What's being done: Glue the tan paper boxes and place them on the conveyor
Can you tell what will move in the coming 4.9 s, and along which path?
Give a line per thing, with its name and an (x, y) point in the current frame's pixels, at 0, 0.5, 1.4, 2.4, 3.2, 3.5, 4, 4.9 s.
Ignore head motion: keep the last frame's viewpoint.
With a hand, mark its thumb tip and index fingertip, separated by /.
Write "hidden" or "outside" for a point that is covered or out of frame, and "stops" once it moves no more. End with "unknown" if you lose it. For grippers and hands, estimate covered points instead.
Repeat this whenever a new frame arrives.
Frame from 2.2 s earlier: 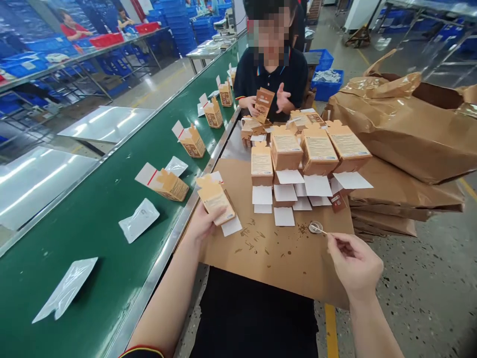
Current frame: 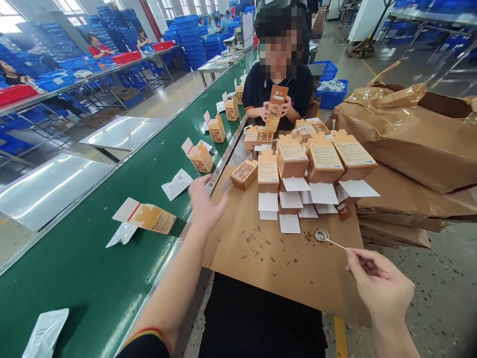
thin glue swab: (335, 244) (330, 239) (249, 240) (293, 251) (339, 251) (337, 252) (331, 240) (255, 243)
tan paper box: (244, 174) (234, 185) (229, 212) (154, 220) (161, 201) stops
tan paper box: hidden (246, 173) (246, 173) (246, 173) (246, 173) (246, 174) (215, 225) (229, 220)
left hand: (224, 195)/(211, 179) (231, 194)/(221, 182) (237, 224)/(228, 213) (182, 222)/(153, 219) (208, 191)/(199, 184) (248, 180)/(241, 178) (213, 233)/(212, 219) (241, 234)/(231, 216)
right hand: (347, 249)/(347, 255) (335, 239)/(333, 246) (251, 241)/(252, 249) (301, 254)/(301, 259) (352, 257)/(353, 265) (352, 257)/(349, 263) (338, 239)/(336, 246) (262, 243)/(262, 252)

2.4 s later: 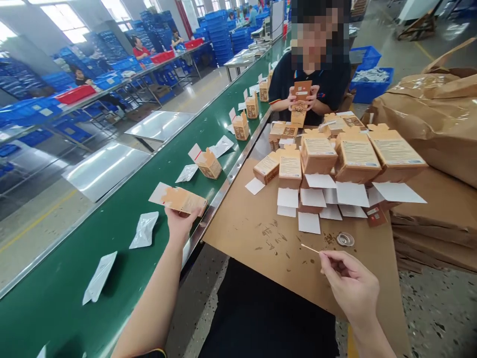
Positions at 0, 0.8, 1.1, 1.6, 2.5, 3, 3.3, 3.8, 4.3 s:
thin glue swab: (311, 249) (364, 256) (363, 256) (355, 244) (271, 236) (314, 248) (340, 256) (368, 251) (372, 244)
tan paper box: (183, 201) (242, 116) stops
tan paper box: (267, 167) (267, 167) (266, 168) (234, 213) (249, 209) (246, 217) (179, 200) (222, 140) (222, 140)
left hand: (203, 208)/(179, 202) (228, 182)/(220, 174) (268, 174)/(260, 172) (231, 220)/(231, 208) (258, 225)/(248, 207) (250, 231)/(235, 216) (196, 210)/(173, 204) (243, 164)/(237, 160) unknown
right hand: (320, 253)/(319, 258) (380, 264)/(381, 273) (381, 264)/(376, 269) (364, 244)/(360, 252) (278, 236)/(277, 246) (324, 252)/(322, 260) (353, 264)/(350, 270) (384, 259)/(380, 265) (385, 249)/(379, 256)

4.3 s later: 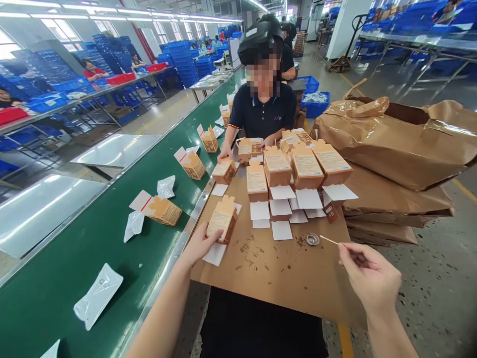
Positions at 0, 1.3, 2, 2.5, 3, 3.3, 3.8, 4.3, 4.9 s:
thin glue swab: (329, 240) (244, 246) (282, 259) (313, 261) (315, 243) (317, 242) (237, 247) (259, 250) (280, 259)
tan paper box: hidden (202, 231) (143, 243) (144, 220) stops
tan paper box: (224, 170) (224, 170) (224, 170) (224, 170) (224, 188) (207, 215) (205, 227) (212, 237) (157, 240)
right hand: (337, 243)/(337, 249) (251, 248)/(249, 257) (289, 261)/(290, 268) (323, 265)/(325, 272) (320, 243)/(320, 250) (322, 243)/(323, 248) (239, 248)/(237, 255) (267, 251)/(266, 259) (288, 263)/(288, 269)

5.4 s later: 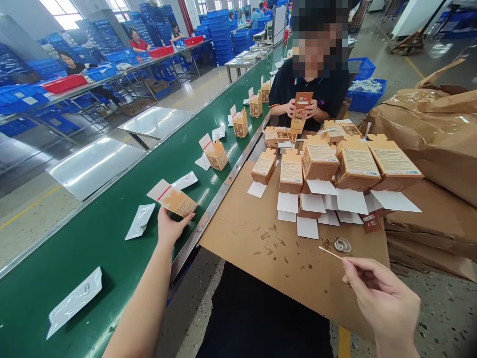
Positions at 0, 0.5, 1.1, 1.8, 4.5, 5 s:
thin glue swab: (331, 253) (360, 257) (348, 247) (269, 238) hidden hidden
tan paper box: (176, 201) (233, 132) stops
tan paper box: (264, 167) (257, 183) (245, 209) (245, 215) (172, 179) (192, 181)
right hand: (346, 262)/(345, 267) (374, 264)/(368, 269) (352, 250)/(351, 256) (275, 240)/(274, 248) unknown

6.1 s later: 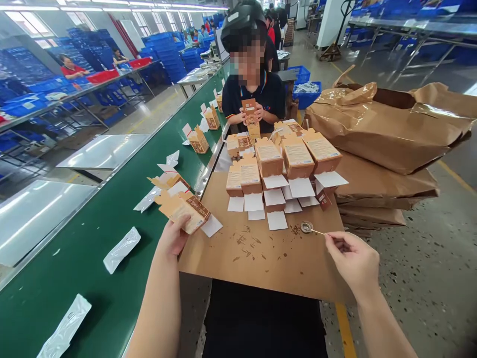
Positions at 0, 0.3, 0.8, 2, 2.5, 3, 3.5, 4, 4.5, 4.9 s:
thin glue swab: (317, 232) (310, 229) (238, 233) (286, 252) (304, 246) (324, 239) (310, 227) (238, 240) (263, 245) (276, 251)
tan paper box: (186, 211) (209, 216) (212, 214) (130, 242) (165, 184) stops
tan paper box: hidden hidden hidden (221, 174) (221, 174) (218, 191) (214, 215) (213, 216) (221, 229) (179, 232)
left hand: (194, 210)/(192, 202) (219, 220)/(213, 210) (224, 221)/(213, 211) (164, 241)/(134, 244) (152, 240)/(114, 247) unknown
right hand: (324, 232)/(325, 240) (314, 228)/(316, 235) (238, 233)/(238, 239) (294, 254)/(296, 260) unknown

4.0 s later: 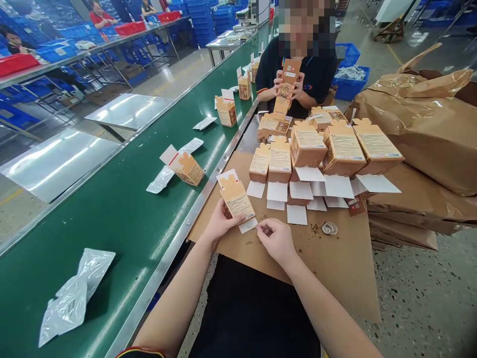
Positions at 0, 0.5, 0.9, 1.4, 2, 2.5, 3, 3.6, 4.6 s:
thin glue swab: (255, 226) (283, 236) (297, 246) (313, 248) (350, 253) (346, 237) (337, 231) (258, 231) (296, 241)
tan paper box: (236, 197) (243, 212) (201, 206) (165, 195) (182, 176) stops
tan paper box: (259, 163) (259, 163) (259, 163) (259, 163) (260, 162) (246, 203) (241, 201) (236, 199) (213, 208)
left hand: (247, 217)/(235, 200) (250, 229)/(238, 206) (212, 219)/(198, 206) (184, 209)/(155, 202) (259, 172)/(252, 174) (230, 216)/(221, 210) unknown
right hand: (255, 226)/(255, 233) (292, 238)/(289, 246) (306, 248)/(304, 256) (326, 254)/(323, 261) (364, 260)/(361, 266) (359, 245)/(354, 248) (342, 231)/(341, 239) (263, 232)/(261, 239) (306, 244)/(303, 252)

